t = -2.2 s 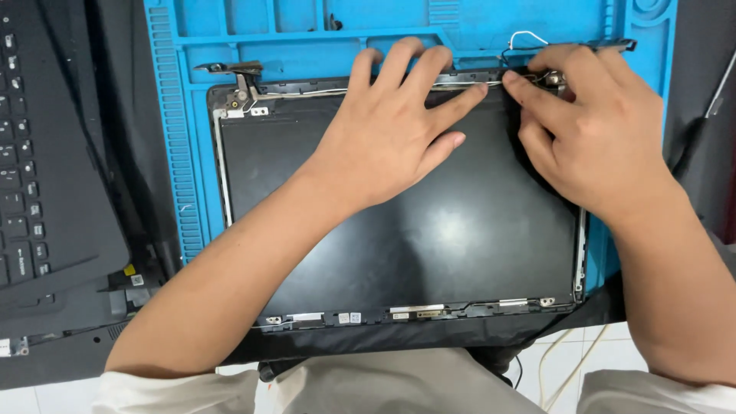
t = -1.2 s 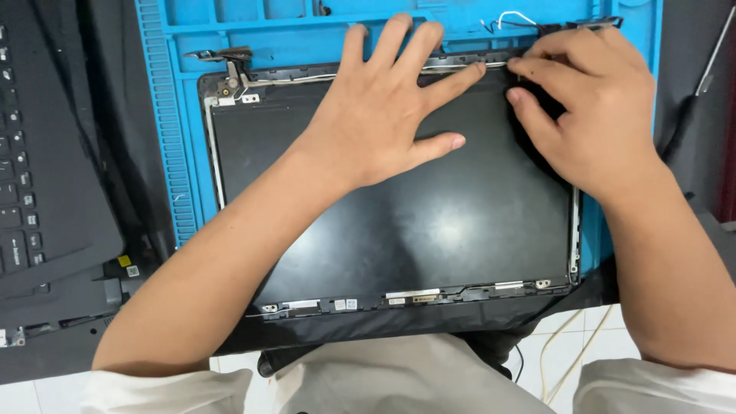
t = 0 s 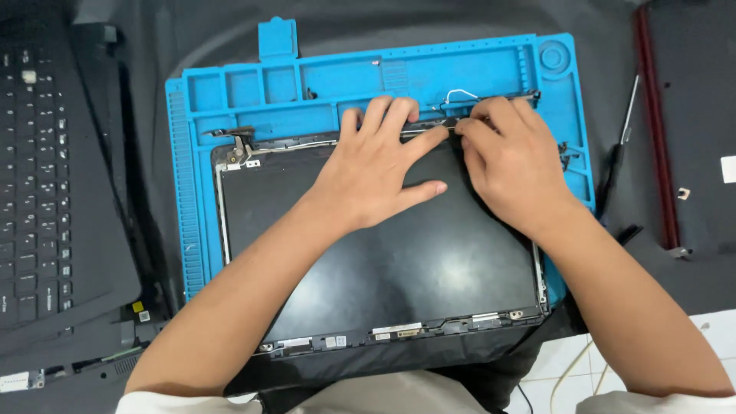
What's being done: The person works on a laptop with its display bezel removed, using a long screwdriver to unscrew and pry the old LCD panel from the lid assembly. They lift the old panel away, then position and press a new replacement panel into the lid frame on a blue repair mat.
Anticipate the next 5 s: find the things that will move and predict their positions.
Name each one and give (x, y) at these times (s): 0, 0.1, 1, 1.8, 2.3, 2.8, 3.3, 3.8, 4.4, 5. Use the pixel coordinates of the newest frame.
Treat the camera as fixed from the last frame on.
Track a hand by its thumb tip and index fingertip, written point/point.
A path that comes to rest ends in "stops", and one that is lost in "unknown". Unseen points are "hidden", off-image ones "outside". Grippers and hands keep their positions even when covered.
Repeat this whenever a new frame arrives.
thin white and black antenna cable: (416, 130) (415, 130) (416, 127) (381, 147) (372, 150) (371, 152) (377, 141) (372, 140) (370, 140) (386, 143)
left hand: (439, 191)/(440, 133) (440, 190)/(439, 128) (443, 190)/(438, 128) (383, 278)/(375, 199) (383, 282)/(373, 202) (380, 282)/(372, 202) (376, 271)/(356, 187) (358, 252)/(335, 168) (377, 250)/(371, 177) (400, 257)/(390, 177)
right hand: (467, 143)/(461, 129) (462, 147)/(458, 128) (458, 156)/(452, 128) (481, 162)/(477, 136) (476, 156)/(463, 127) (480, 157)/(466, 135) (479, 155)/(466, 129) (481, 151)/(464, 135) (421, 206)/(412, 146) (415, 213)/(403, 147)

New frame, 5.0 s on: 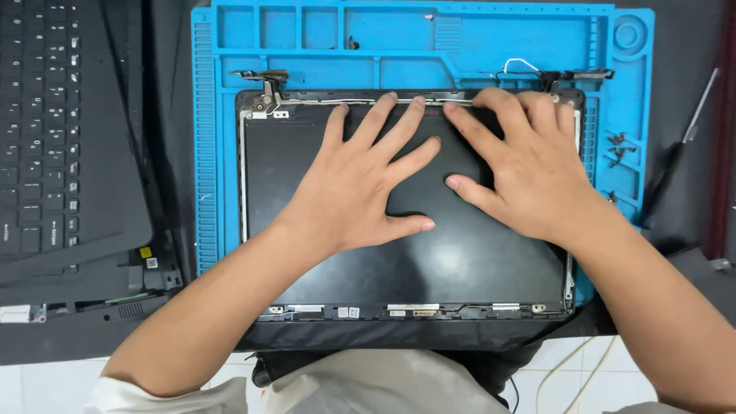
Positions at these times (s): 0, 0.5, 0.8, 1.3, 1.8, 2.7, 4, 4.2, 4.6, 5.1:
left hand: (429, 226)/(433, 141) (426, 229)/(424, 140) (425, 230)/(428, 145) (426, 226)/(426, 143) (427, 225)/(428, 142) (426, 226)/(426, 142) (428, 227)/(427, 145) (427, 228)/(426, 145) (429, 226)/(429, 142) (411, 216)/(410, 134)
right hand: (450, 184)/(452, 109) (439, 160)/(438, 109) (441, 159)/(437, 108) (441, 158)/(437, 107) (443, 155)/(439, 104) (445, 158)/(439, 114) (445, 156)/(440, 113) (440, 158)/(438, 111) (444, 155)/(441, 107) (453, 155)/(454, 115)

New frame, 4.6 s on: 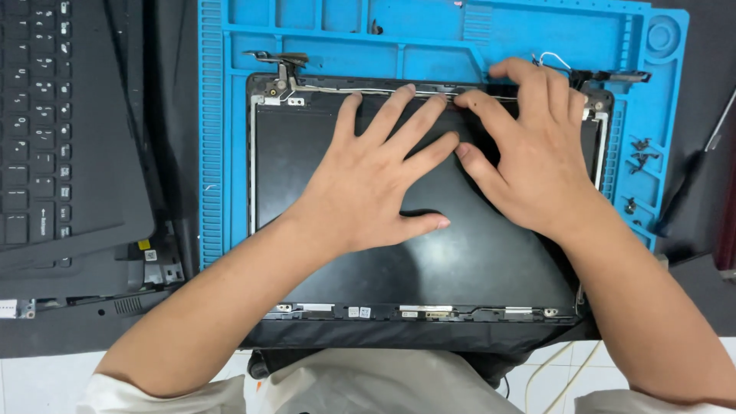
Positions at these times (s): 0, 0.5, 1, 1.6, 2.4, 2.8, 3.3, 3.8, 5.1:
thin white and black antenna cable: (449, 94) (447, 95) (442, 96) (432, 92) stops
left hand: (443, 224)/(449, 136) (425, 213)/(429, 126) (378, 294)/(381, 205) (347, 300)/(344, 226) (326, 323)/(307, 266) (321, 322)/(304, 255) (323, 317)/(299, 262) (317, 309)/(291, 257) (287, 312)/(277, 286)
right hand: (462, 150)/(464, 99) (471, 151)/(476, 108) (507, 143)/(498, 109) (484, 151)/(488, 110) (464, 273)/(480, 184) (410, 306)/(421, 232) (479, 325)/(521, 273) (477, 323)/(516, 268) (473, 321)/(514, 270)

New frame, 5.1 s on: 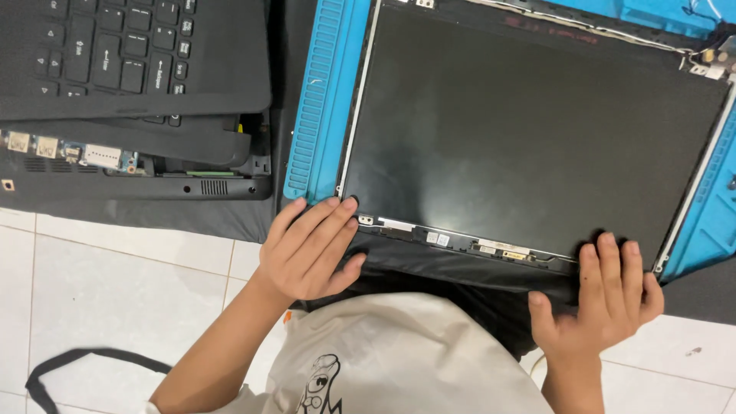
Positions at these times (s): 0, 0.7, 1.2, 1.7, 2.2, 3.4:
left hand: (357, 245)/(349, 217) (358, 247)/(352, 220) (360, 253)/(351, 232) (465, 403)/(484, 404) (543, 373)/(555, 369) (473, 256)/(480, 231)
right hand: (540, 284)/(587, 242) (540, 280)/(589, 240) (540, 294)/(582, 264) (440, 270)/(460, 230) (446, 262)/(468, 223) (451, 259)/(469, 215)

